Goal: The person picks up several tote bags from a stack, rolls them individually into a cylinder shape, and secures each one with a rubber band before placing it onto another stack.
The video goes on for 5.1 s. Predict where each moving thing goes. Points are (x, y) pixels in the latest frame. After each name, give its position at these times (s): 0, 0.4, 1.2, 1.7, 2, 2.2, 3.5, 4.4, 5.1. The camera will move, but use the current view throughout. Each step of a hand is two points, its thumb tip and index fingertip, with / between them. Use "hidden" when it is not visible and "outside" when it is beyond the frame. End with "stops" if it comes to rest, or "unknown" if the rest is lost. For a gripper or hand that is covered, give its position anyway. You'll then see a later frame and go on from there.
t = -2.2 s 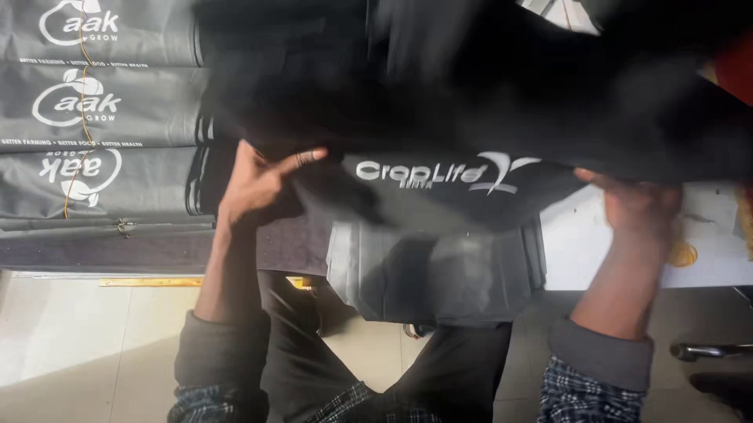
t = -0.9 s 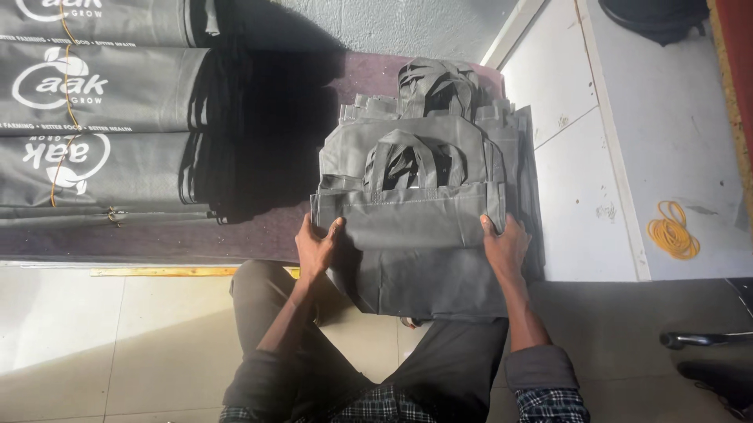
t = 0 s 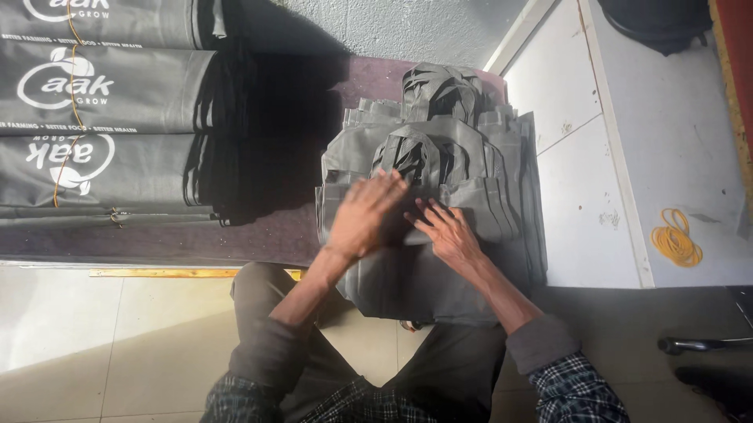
bunch of grey CropLife tote bags: (418, 194) (421, 218) (418, 204) (433, 190) (428, 188) (419, 201) (422, 212) (421, 191) (418, 171)
left hand: (378, 233)/(388, 183) (405, 236)/(395, 230) (381, 197)/(380, 171) (358, 203)/(370, 184) (360, 199)/(363, 197) (346, 243)/(354, 220) (367, 204)/(362, 201) (363, 182)/(359, 166) (435, 206)/(424, 215)
right hand: (436, 235)/(411, 218) (457, 237)/(442, 222) (443, 185)/(456, 179) (481, 215)/(489, 194) (492, 237)/(481, 223) (440, 268)/(445, 247) (436, 254)/(426, 214) (449, 186)/(457, 169) (451, 167)/(463, 160)

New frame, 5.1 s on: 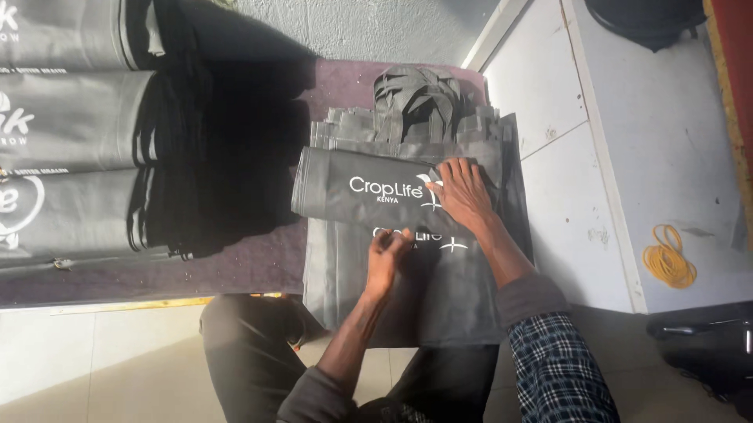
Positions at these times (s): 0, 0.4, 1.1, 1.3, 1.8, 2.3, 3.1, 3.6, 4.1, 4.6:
bunch of grey CropLife tote bags: (394, 190) (393, 213) (436, 290) (461, 317) (543, 364) (534, 360) (401, 323) (389, 324) (396, 319) (385, 337)
yellow rubber band: hidden hidden hidden hidden hidden (705, 220) hidden hidden (327, 294) (322, 292)
left hand: (413, 231)/(402, 239) (404, 231)/(388, 229) (440, 337)/(432, 302) (476, 340)/(464, 329) (621, 253)/(628, 242) (694, 219)/(696, 221) (374, 282)/(385, 283) (346, 303)/(360, 296) (336, 290)/(350, 263) (358, 295)/(335, 257)
right hand: (428, 185)/(441, 175) (431, 218)/(441, 208) (445, 317)/(454, 306) (446, 343)/(455, 312) (531, 377)/(537, 352) (521, 376)/(528, 353) (416, 326)/(421, 312) (396, 330)/(409, 314) (409, 334)/(405, 315) (389, 335)/(407, 328)

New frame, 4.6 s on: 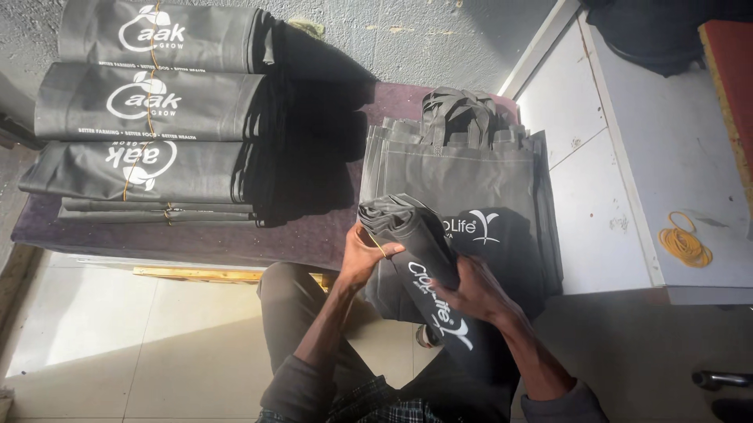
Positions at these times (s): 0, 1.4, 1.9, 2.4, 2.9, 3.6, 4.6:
bunch of grey CropLife tote bags: (426, 282) (421, 319) (422, 320) (414, 329) (407, 320) (414, 313) (434, 289)
yellow rubber band: (375, 242) (360, 284) (361, 286) (345, 281) (323, 266) (357, 239) (422, 265)
left hand: (405, 246)/(388, 216) (364, 336)/(397, 262) (358, 347)/(396, 269) (320, 336)/(379, 285) (333, 300)/(344, 247) (345, 246)/(340, 247) (403, 287)/(386, 262)
right hand: (430, 278)/(446, 275) (395, 305)/(399, 300) (399, 313)/(401, 300) (393, 326)/(392, 305) (385, 290)/(392, 283) (403, 270)/(410, 262) (439, 239)/(456, 212)

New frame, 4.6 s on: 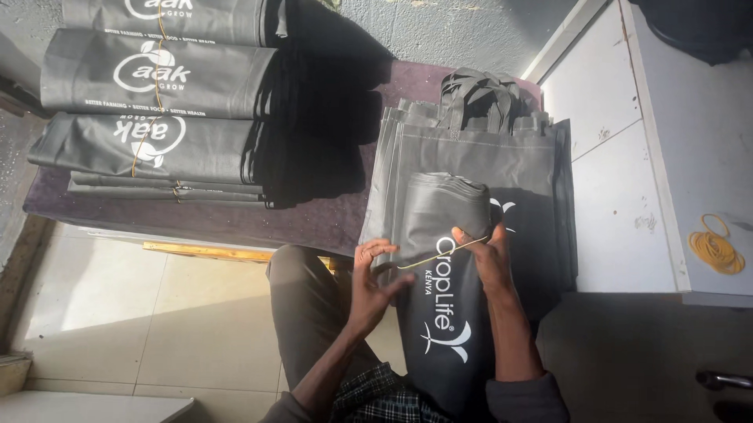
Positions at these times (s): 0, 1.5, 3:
bunch of grey CropLife tote bags: (445, 282) (405, 254) (147, 134)
yellow rubber band: (433, 256) (404, 245) (158, 135)
left hand: (412, 278)/(397, 252) (408, 267)/(371, 241) (129, 109)/(105, 98)
right hand: (452, 230)/(471, 203) (434, 271)/(453, 246) (180, 143)/(167, 112)

